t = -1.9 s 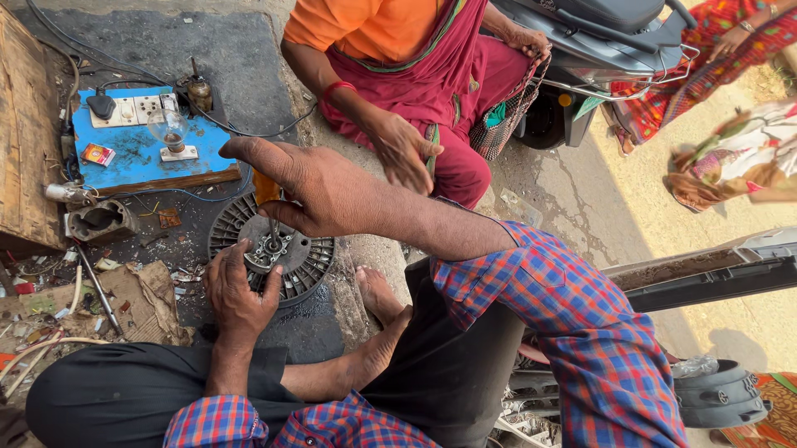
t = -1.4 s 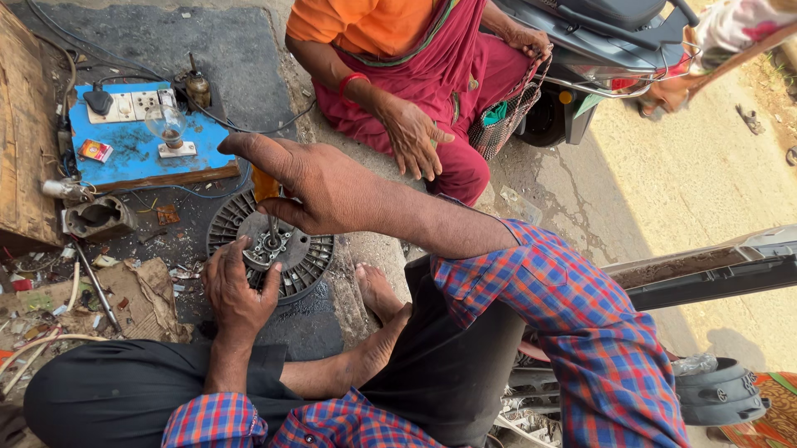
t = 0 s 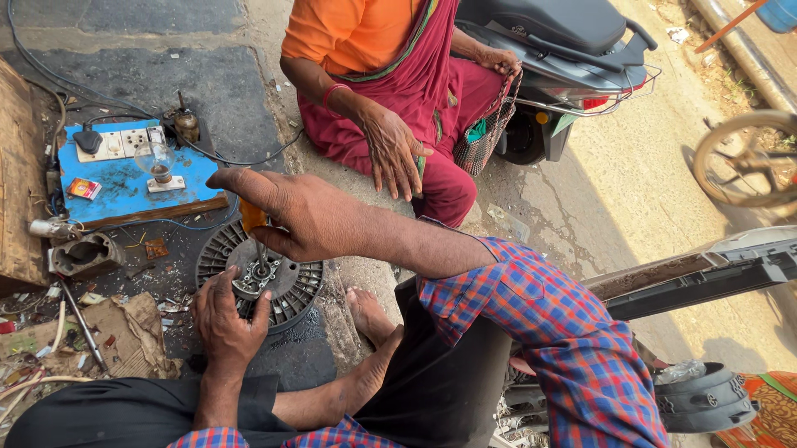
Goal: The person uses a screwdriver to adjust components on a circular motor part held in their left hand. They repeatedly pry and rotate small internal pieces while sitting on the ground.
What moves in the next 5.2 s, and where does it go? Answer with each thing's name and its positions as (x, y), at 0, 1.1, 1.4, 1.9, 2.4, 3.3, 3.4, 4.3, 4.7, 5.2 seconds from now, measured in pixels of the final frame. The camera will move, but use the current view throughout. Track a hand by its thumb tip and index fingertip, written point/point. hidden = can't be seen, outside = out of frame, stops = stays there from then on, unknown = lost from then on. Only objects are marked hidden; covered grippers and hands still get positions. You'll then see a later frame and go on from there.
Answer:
right hand: (261, 241)/(213, 177) (243, 232)/(209, 179) (245, 245)/(207, 180) (248, 237)/(214, 175) (245, 241)/(207, 179) (246, 249)/(208, 191) (252, 241)/(205, 179) (259, 243)/(200, 189) (245, 249)/(201, 189) (237, 255)/(201, 194)

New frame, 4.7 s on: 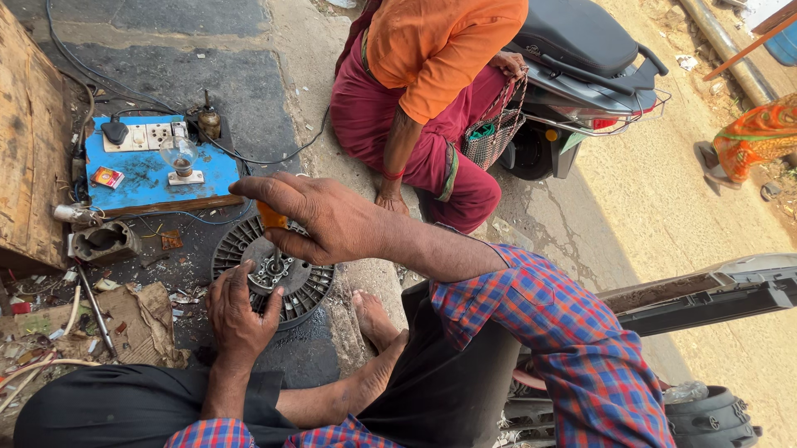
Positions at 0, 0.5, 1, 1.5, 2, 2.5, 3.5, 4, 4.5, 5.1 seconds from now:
right hand: (270, 242)/(235, 182) (262, 247)/(234, 186) (274, 247)/(226, 192) (270, 249)/(227, 192) (266, 257)/(232, 194) (263, 250)/(237, 185) (281, 248)/(230, 187) (255, 251)/(229, 185) unknown

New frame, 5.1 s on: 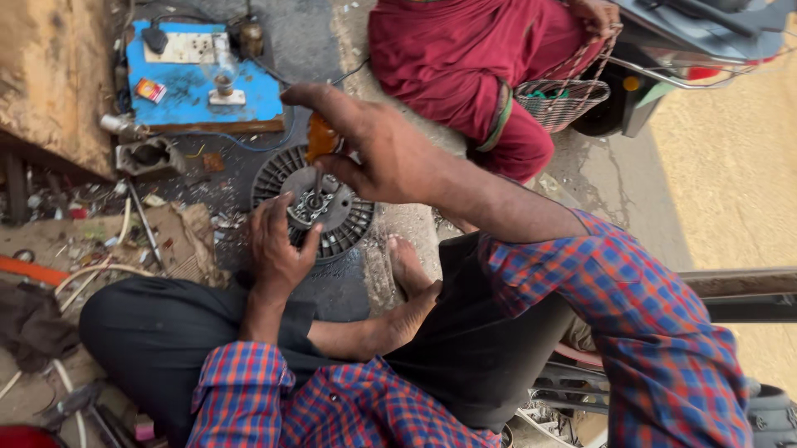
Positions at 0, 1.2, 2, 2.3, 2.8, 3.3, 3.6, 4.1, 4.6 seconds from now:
orange-handled screwdriver: (321, 149) (320, 146) (327, 144) (324, 140) (346, 117) (279, 152) (328, 112) (326, 217) (338, 105)
right hand: (328, 166)/(292, 91) (326, 159)/(301, 101) (317, 164)/(297, 91) (317, 157)/(293, 83) (336, 122)/(339, 64) (283, 164)/(250, 102) (319, 106)/(326, 79) (328, 233)/(314, 189) (338, 106)/(334, 52)

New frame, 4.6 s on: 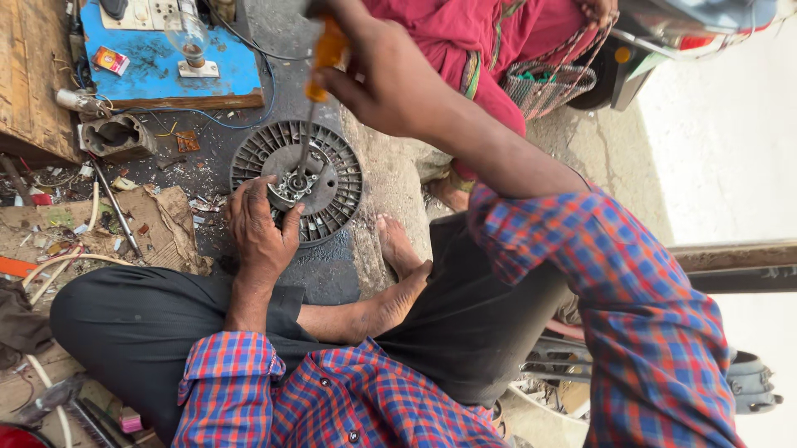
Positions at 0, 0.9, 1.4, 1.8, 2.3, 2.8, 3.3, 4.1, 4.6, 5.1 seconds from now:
orange-handled screwdriver: (320, 77) (326, 86) (329, 147) (299, 120) (297, 126) (297, 126) (299, 125) stops
right hand: (320, 78)/(313, 16) (317, 87)/(321, 25) (337, 162)/(317, 105) (302, 140)/(265, 62) (302, 148)/(259, 64) (300, 147)/(260, 65) (305, 142)/(273, 61) (307, 141)/(267, 53) stops

